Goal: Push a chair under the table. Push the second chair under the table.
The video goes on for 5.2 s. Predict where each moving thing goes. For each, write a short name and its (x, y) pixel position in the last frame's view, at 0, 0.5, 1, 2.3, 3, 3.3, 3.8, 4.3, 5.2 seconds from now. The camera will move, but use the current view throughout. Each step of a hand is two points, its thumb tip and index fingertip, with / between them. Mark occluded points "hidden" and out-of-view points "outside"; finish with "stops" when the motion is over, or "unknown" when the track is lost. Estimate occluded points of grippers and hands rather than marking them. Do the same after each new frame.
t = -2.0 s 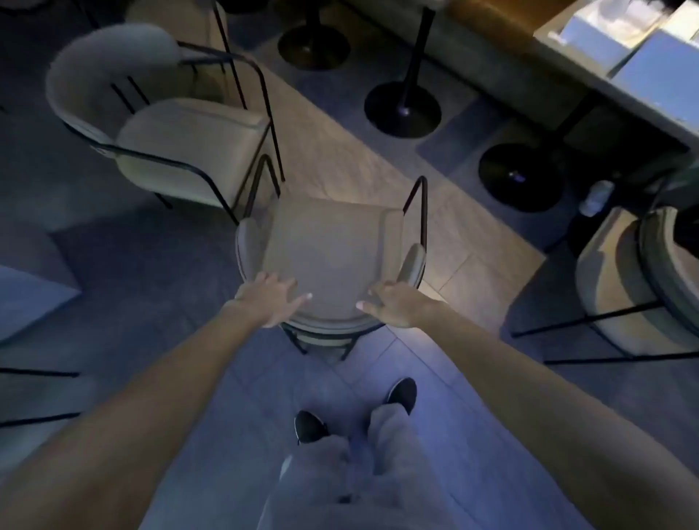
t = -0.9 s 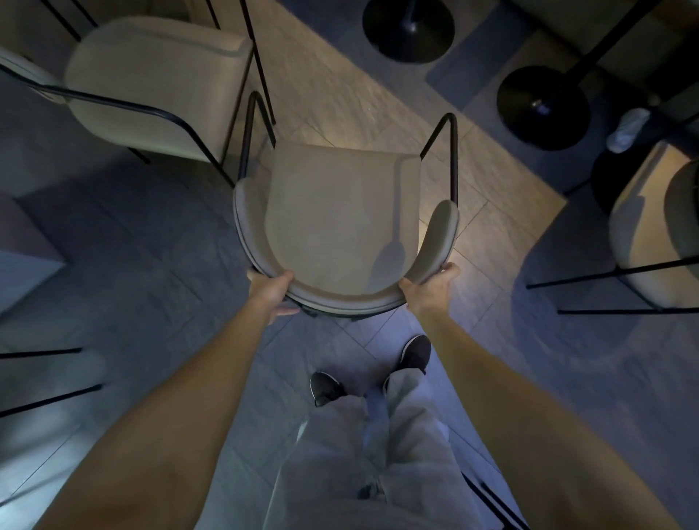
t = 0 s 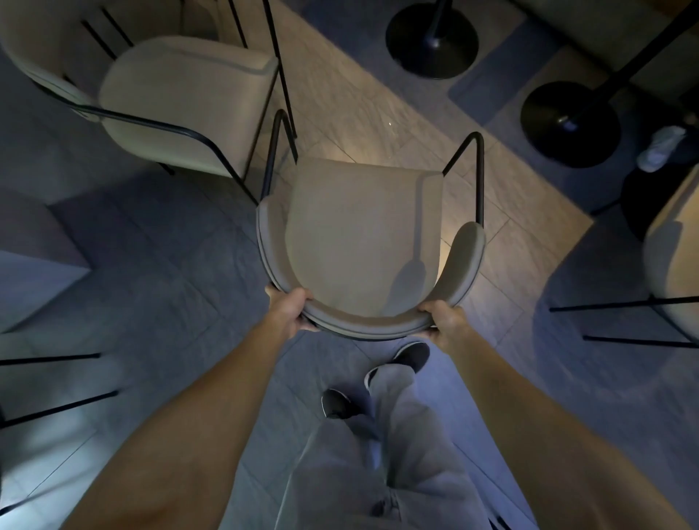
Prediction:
beige padded chair with black metal frame: (366, 243) (389, 193) (407, 134) (459, 27) (460, 25) (460, 30) (470, 12) (453, 25) (453, 25)
left hand: (312, 298)/(293, 292) (344, 229)/(324, 225) (375, 148)/(360, 149) outside outside outside outside outside outside
right hand: (417, 311)/(425, 308) (449, 244)/(449, 243) (469, 168)/(467, 171) (527, 2)/(525, 13) outside/(533, 1) outside outside outside outside

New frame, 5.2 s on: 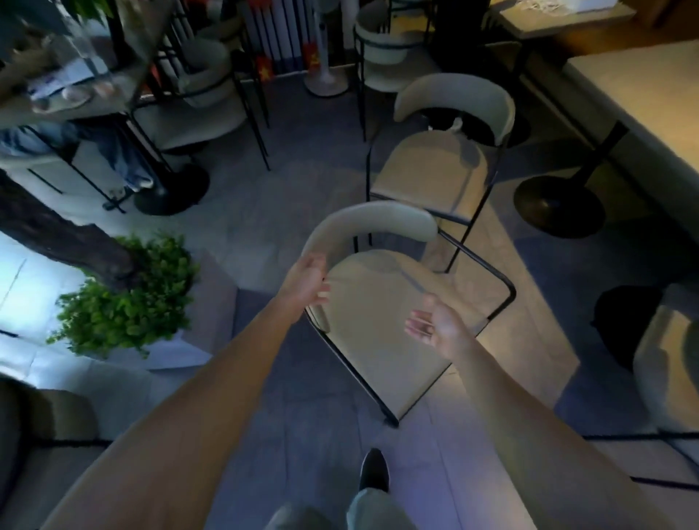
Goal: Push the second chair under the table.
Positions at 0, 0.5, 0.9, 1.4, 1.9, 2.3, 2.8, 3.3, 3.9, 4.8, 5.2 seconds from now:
left hand: (322, 257)/(326, 260) (300, 186)/(303, 190) (332, 169)/(335, 172) (372, 193)/(378, 187) (365, 208)/(374, 210) (359, 209)/(370, 209) (348, 221)/(350, 226) (351, 219)/(366, 218) (371, 227)/(380, 224) (444, 266)/(439, 266) (479, 260)/(468, 255)
right hand: (425, 297)/(420, 302) (379, 241)/(377, 248) (380, 232)/(379, 243) (388, 251)/(385, 262) (336, 256)/(335, 265) (302, 267)/(295, 269) (326, 241)/(319, 252) (322, 250)/(315, 269) (353, 263)/(353, 272) (463, 301)/(469, 307) (501, 301)/(505, 307)

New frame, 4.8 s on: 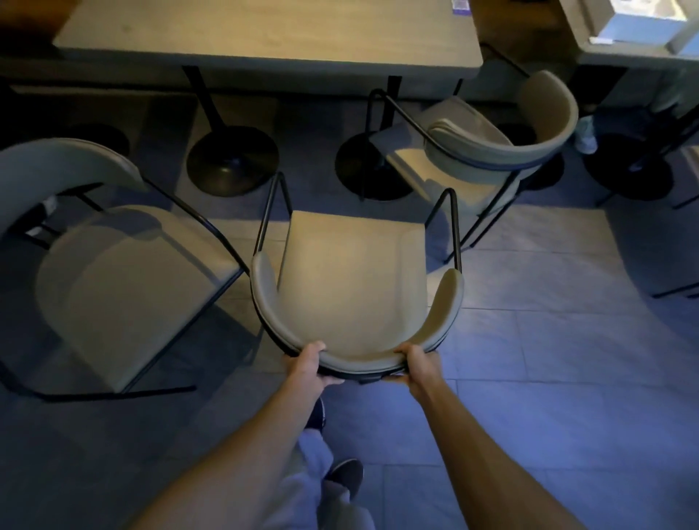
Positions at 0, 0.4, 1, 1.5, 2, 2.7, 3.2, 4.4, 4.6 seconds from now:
left hand: (327, 350)/(312, 347) (342, 310)/(320, 313) (343, 305)/(330, 308) (317, 280)/(301, 297) (306, 297)/(297, 299) (299, 265)/(289, 274) (275, 227)/(265, 238) (264, 173)/(252, 185) (263, 173)/(252, 185)
right hand: (394, 354)/(396, 345) (402, 308)/(402, 304) (404, 302)/(414, 301) (409, 291)/(415, 299) (425, 280)/(433, 279) (411, 233)/(416, 233) (381, 198)/(387, 198) (365, 152)/(370, 152) (364, 152)/(370, 155)

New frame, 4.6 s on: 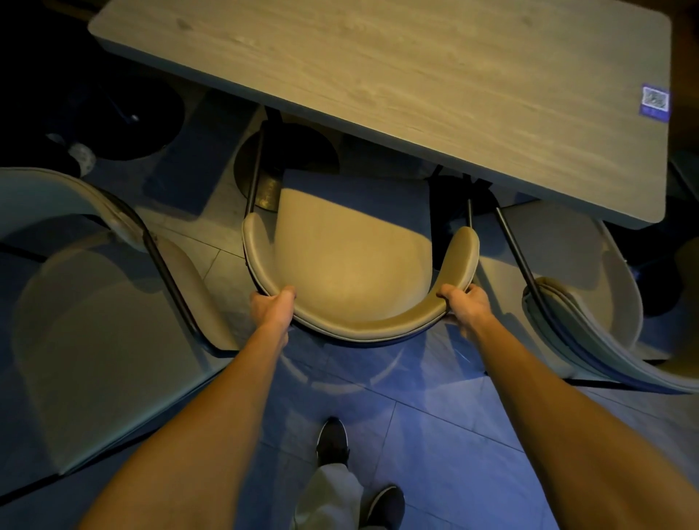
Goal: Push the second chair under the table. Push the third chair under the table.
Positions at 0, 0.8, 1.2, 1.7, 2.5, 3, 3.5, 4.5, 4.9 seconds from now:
beige padded chair with black metal frame: (106, 328) (106, 328) (106, 328) (106, 328) (106, 328) (106, 328) (106, 328) (106, 328) (117, 307)
left hand: (293, 292)/(276, 294) (254, 350)/(255, 340) (103, 481)/(113, 467) outside outside outside outside outside outside/(3, 190)
right hand: (438, 292)/(444, 291) (385, 361)/(401, 337) (307, 453)/(333, 400) (46, 503)/(95, 452) (10, 340)/(54, 321) outside/(43, 308) outside outside outside

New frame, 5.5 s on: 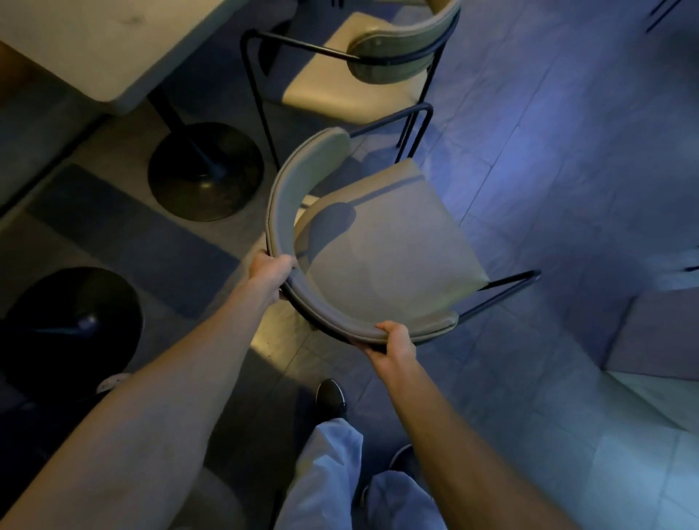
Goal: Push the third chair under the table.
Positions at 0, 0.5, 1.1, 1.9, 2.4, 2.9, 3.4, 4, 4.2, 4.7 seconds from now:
beige padded chair with black metal frame: (371, 243) (345, 263) (348, 274) (349, 272) (349, 273) (306, 263) (271, 245) (261, 214) (257, 205) (239, 186)
left hand: (298, 265)/(283, 260) (289, 322)/(271, 321) (335, 358)/(326, 362) (288, 319)/(264, 323) (290, 331)/(274, 327) (267, 337)/(253, 341) (252, 324)/(235, 331) (249, 276)/(234, 291) (241, 269)/(226, 281) (212, 251)/(199, 263)
right hand: (371, 329)/(375, 328) (388, 348)/(390, 338) (429, 329)/(426, 324) (402, 341)/(418, 339) (415, 336)/(424, 331) (386, 288)/(386, 278) (351, 246)/(355, 233) (340, 204)/(343, 194) (337, 196)/(339, 189) (312, 181)/(316, 173)

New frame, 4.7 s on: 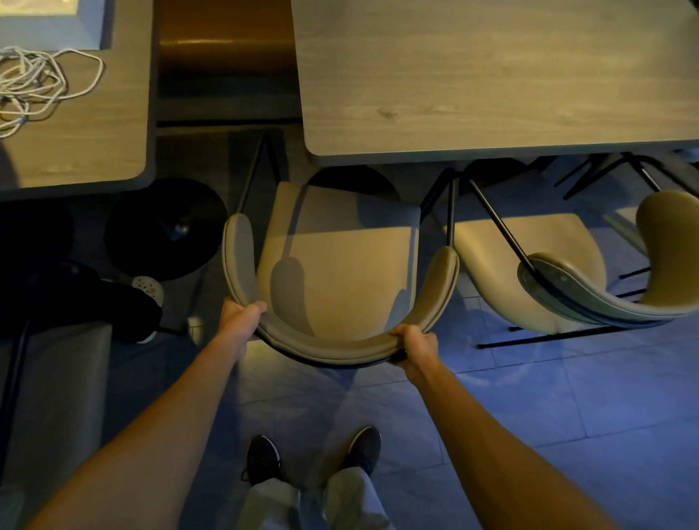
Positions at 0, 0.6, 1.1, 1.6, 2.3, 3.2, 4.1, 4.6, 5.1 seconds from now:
beige padded chair with black metal frame: (339, 273) (340, 253) (341, 250) (343, 252) (345, 261) (345, 261) (345, 261) (347, 253) (361, 266)
left hand: (266, 307)/(250, 304) (267, 279)/(253, 274) (269, 271)/(252, 267) (283, 290)/(259, 298) (214, 312)/(239, 296) (276, 365)/(298, 350) (267, 284)/(254, 297) (291, 293)/(269, 297) (323, 314)/(287, 324)
right hand: (390, 335)/(401, 329) (386, 309)/(401, 308) (386, 304)/(401, 305) (390, 299)/(400, 310) (455, 293)/(446, 291) (511, 355)/(494, 348) (351, 315)/(369, 319) (373, 313)/(398, 315) (406, 325)/(427, 322)

